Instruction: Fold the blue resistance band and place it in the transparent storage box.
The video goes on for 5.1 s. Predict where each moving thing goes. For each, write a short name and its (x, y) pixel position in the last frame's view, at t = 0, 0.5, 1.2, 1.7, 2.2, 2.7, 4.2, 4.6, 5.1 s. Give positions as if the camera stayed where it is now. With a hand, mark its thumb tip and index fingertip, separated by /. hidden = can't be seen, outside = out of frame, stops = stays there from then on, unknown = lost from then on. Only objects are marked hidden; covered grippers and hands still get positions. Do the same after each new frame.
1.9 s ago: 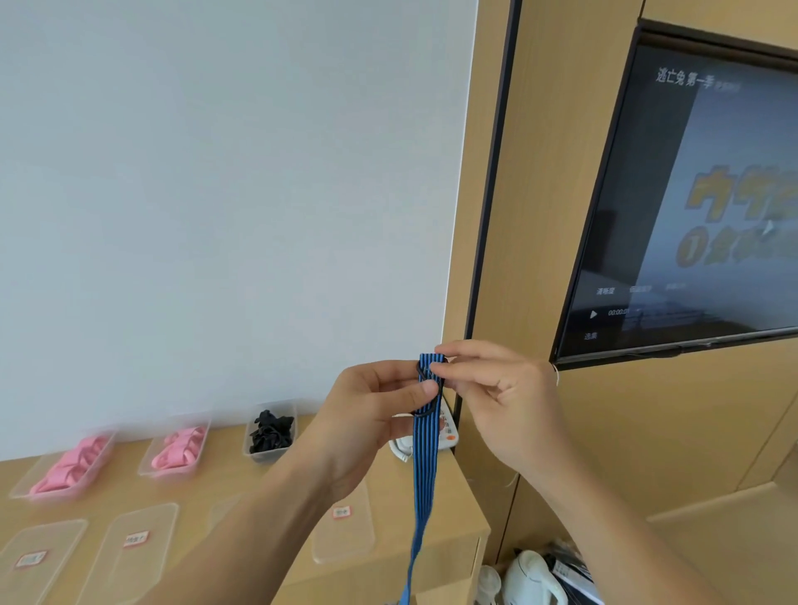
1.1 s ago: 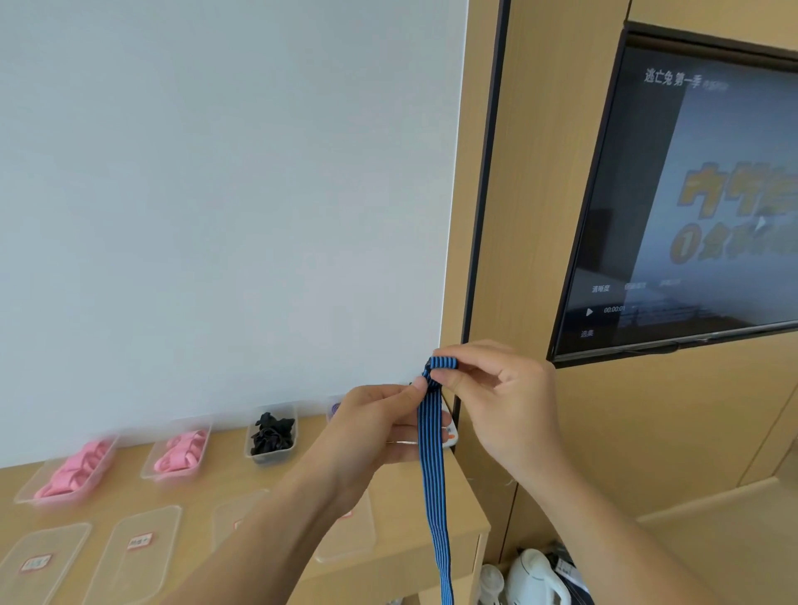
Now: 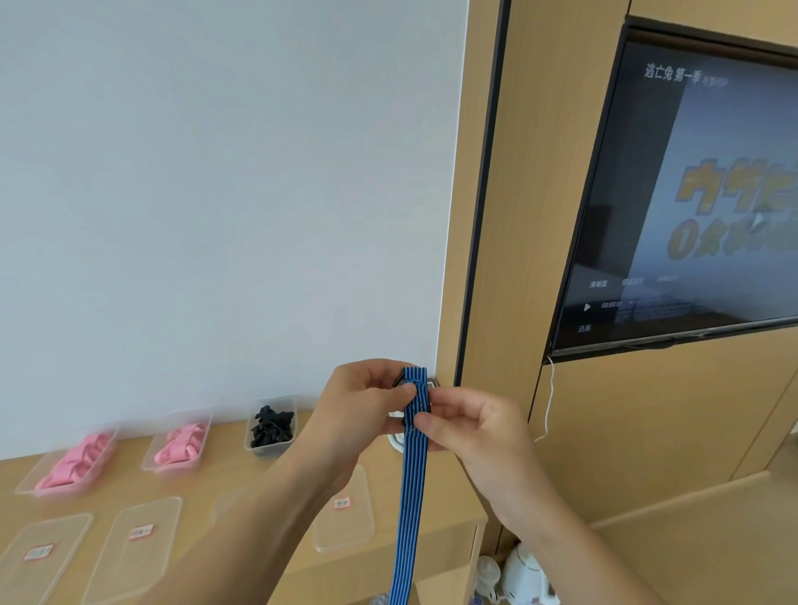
blue striped resistance band: (415, 412) (432, 402) (418, 425) (411, 414) (421, 406) (416, 421) (423, 402) (422, 423) (410, 425)
left hand: (406, 391)/(423, 384) (409, 371)/(432, 422) (410, 407)/(420, 410) (403, 387)/(417, 377) (405, 385)/(431, 417) (408, 381)/(430, 411) (401, 379)/(430, 407) (405, 376)/(436, 419) (405, 399)/(423, 403)
right hand: (418, 416)/(418, 395) (435, 396)/(436, 376) (441, 411)/(422, 399) (415, 415)/(408, 399) (421, 406)/(425, 388) (419, 420)/(415, 395) (422, 408)/(417, 394) (427, 425)/(423, 396) (428, 415)/(425, 392)

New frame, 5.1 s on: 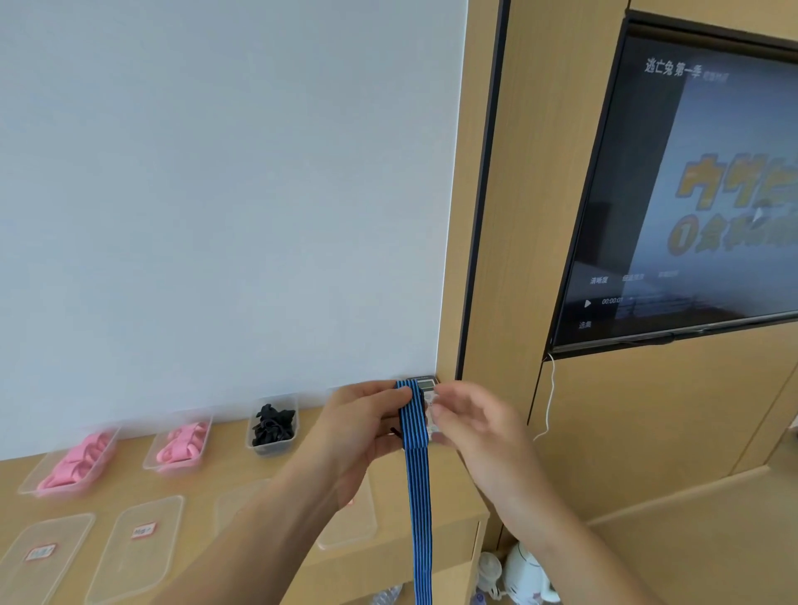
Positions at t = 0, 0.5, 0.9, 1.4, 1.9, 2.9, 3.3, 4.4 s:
blue striped resistance band: (413, 422) (420, 417) (432, 412) (426, 440) (412, 411) (416, 417) (415, 427) (428, 413)
left hand: (408, 396)/(425, 400) (411, 392)/(423, 380) (413, 393)/(434, 426) (416, 416)/(434, 413) (403, 396)/(405, 367) (397, 375)/(419, 401) (407, 393)/(420, 395) (417, 395)/(435, 396)
right hand: (430, 412)/(428, 389) (419, 426)/(410, 413) (432, 424)/(429, 393) (433, 445)/(424, 409) (427, 412)/(424, 381) (428, 419)/(418, 379) (434, 423)/(418, 401) (433, 415)/(427, 395)

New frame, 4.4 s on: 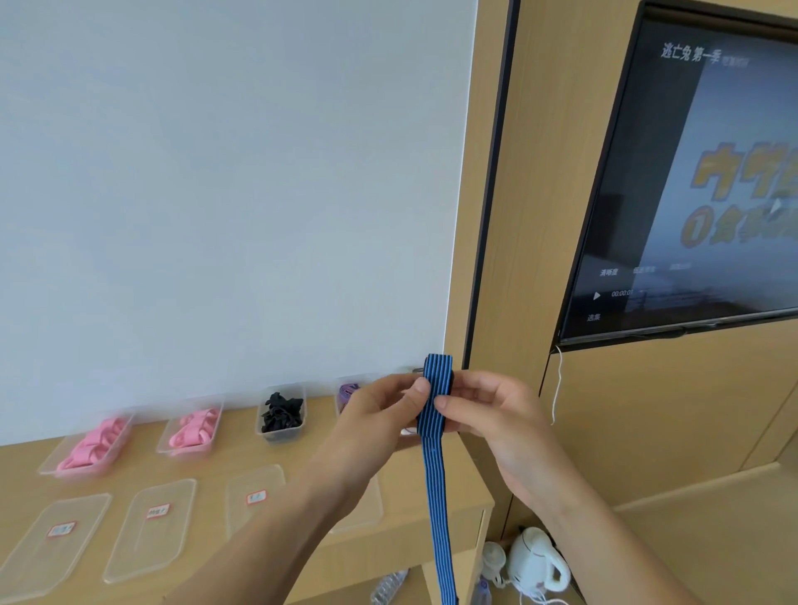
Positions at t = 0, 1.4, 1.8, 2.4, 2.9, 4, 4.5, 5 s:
blue striped resistance band: (434, 399) (445, 395) (448, 387) (429, 417) (431, 413) (410, 426) (390, 426) (332, 454)
left hand: (424, 382)/(442, 382) (429, 371)/(441, 381) (428, 374)/(458, 416) (421, 396)/(430, 383) (420, 383)/(420, 362) (401, 413)/(412, 398) (388, 404)/(398, 403) (329, 431)/(342, 446)
right hand: (439, 401)/(434, 382) (451, 393)/(439, 375) (451, 389)/(449, 363) (453, 418)/(438, 380) (436, 409)/(424, 387) (419, 406)/(421, 381) (388, 431)/(379, 407) (331, 484)/(327, 429)

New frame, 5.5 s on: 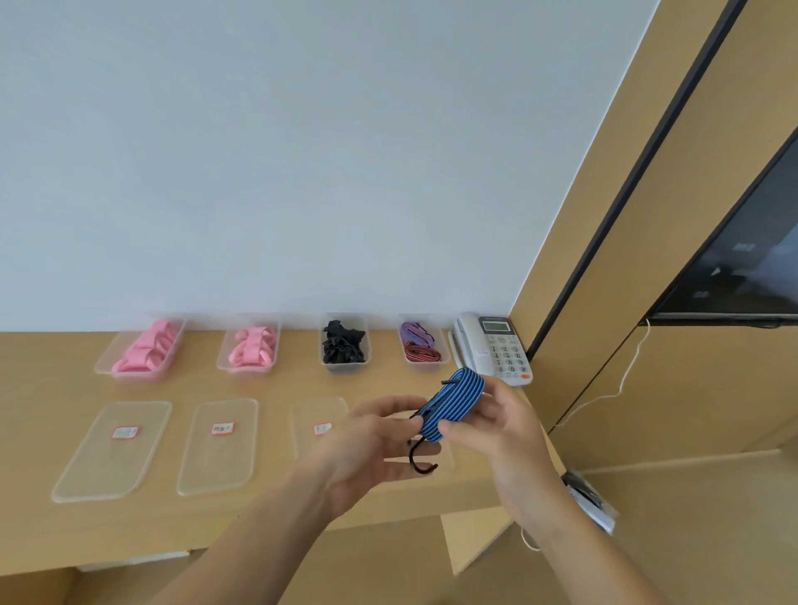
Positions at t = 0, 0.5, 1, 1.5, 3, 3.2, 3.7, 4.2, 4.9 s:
blue striped resistance band: (449, 404) (448, 336) (445, 340) (420, 338) (436, 330) (426, 333) (414, 342) (416, 346) (421, 342)
left hand: (419, 432)/(430, 413) (421, 358)/(422, 345) (447, 338)/(434, 333) (418, 336)/(407, 329) (421, 358)/(432, 360) (429, 350)/(431, 351) (411, 335)/(405, 326) (414, 341)/(401, 330) (420, 337)/(410, 319)
right hand: (440, 429)/(452, 383) (465, 326)/(445, 323) (452, 332)/(444, 322) (421, 337)/(417, 316) (437, 322)/(437, 319) (425, 328)/(430, 320) (413, 355)/(420, 331) (411, 351)/(423, 323) (425, 350)/(434, 331)

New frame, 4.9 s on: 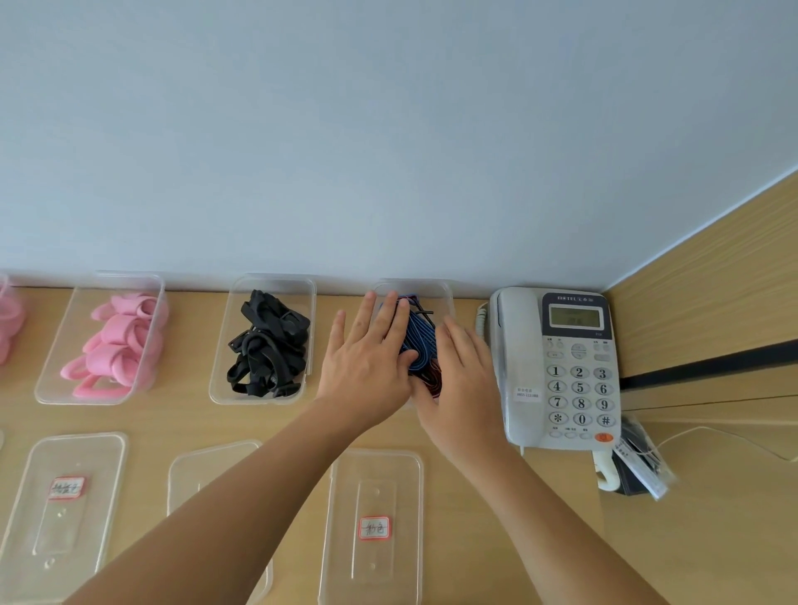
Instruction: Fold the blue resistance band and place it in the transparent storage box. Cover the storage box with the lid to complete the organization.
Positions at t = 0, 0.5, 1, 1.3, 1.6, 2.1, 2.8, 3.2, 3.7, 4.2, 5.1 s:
clear plastic lid with label: (374, 534) (374, 534) (369, 539) (395, 491) (415, 375) (423, 344) (415, 342) stops
left hand: (410, 344)/(401, 295) (347, 433)/(353, 417) (285, 515)/(298, 495) (296, 462)/(313, 439) (354, 363)/(353, 347) (383, 326)/(373, 325) (378, 324)/(373, 324) (379, 331)/(379, 274) (381, 324)/(379, 277) stops
right hand: (414, 373)/(442, 328) (394, 490)/(410, 463) (307, 576)/(348, 502) (318, 538)/(375, 465) (348, 413)/(400, 353) (367, 365)/(406, 319) (361, 363)/(396, 305) (364, 370)/(397, 305) (364, 371)/(398, 316) (380, 348)/(415, 301) (362, 384)/(417, 324)

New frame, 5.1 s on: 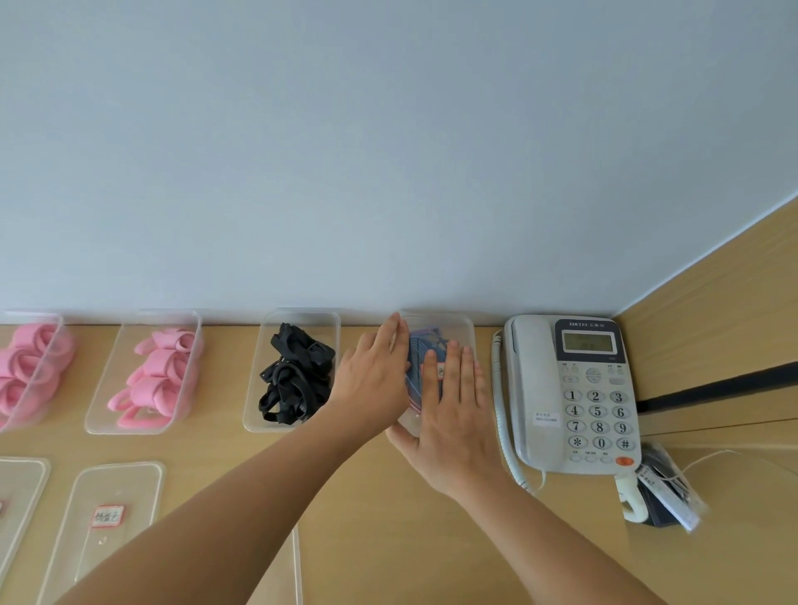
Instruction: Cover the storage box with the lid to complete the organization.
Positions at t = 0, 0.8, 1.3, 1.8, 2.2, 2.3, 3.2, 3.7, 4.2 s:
clear plastic lid with label: (256, 555) (256, 555) (255, 498) (293, 366) (300, 362) (299, 362) (292, 367) (287, 382) (282, 384)
left hand: (404, 356)/(400, 312) (152, 520)/(160, 491) (162, 474)/(176, 449) (244, 371)/(255, 368) (263, 364)/(260, 369) (260, 363)/(262, 368) (263, 364)/(252, 308) (259, 374)/(264, 311) (260, 374)/(265, 312)
right hand: (386, 412)/(435, 352) (156, 595)/(221, 512) (167, 557)/(227, 495) (237, 385)/(289, 350) (242, 377)/(295, 333) (242, 377)/(295, 332) (235, 385)/(285, 335) (230, 395)/(287, 339) (229, 389)/(285, 323)

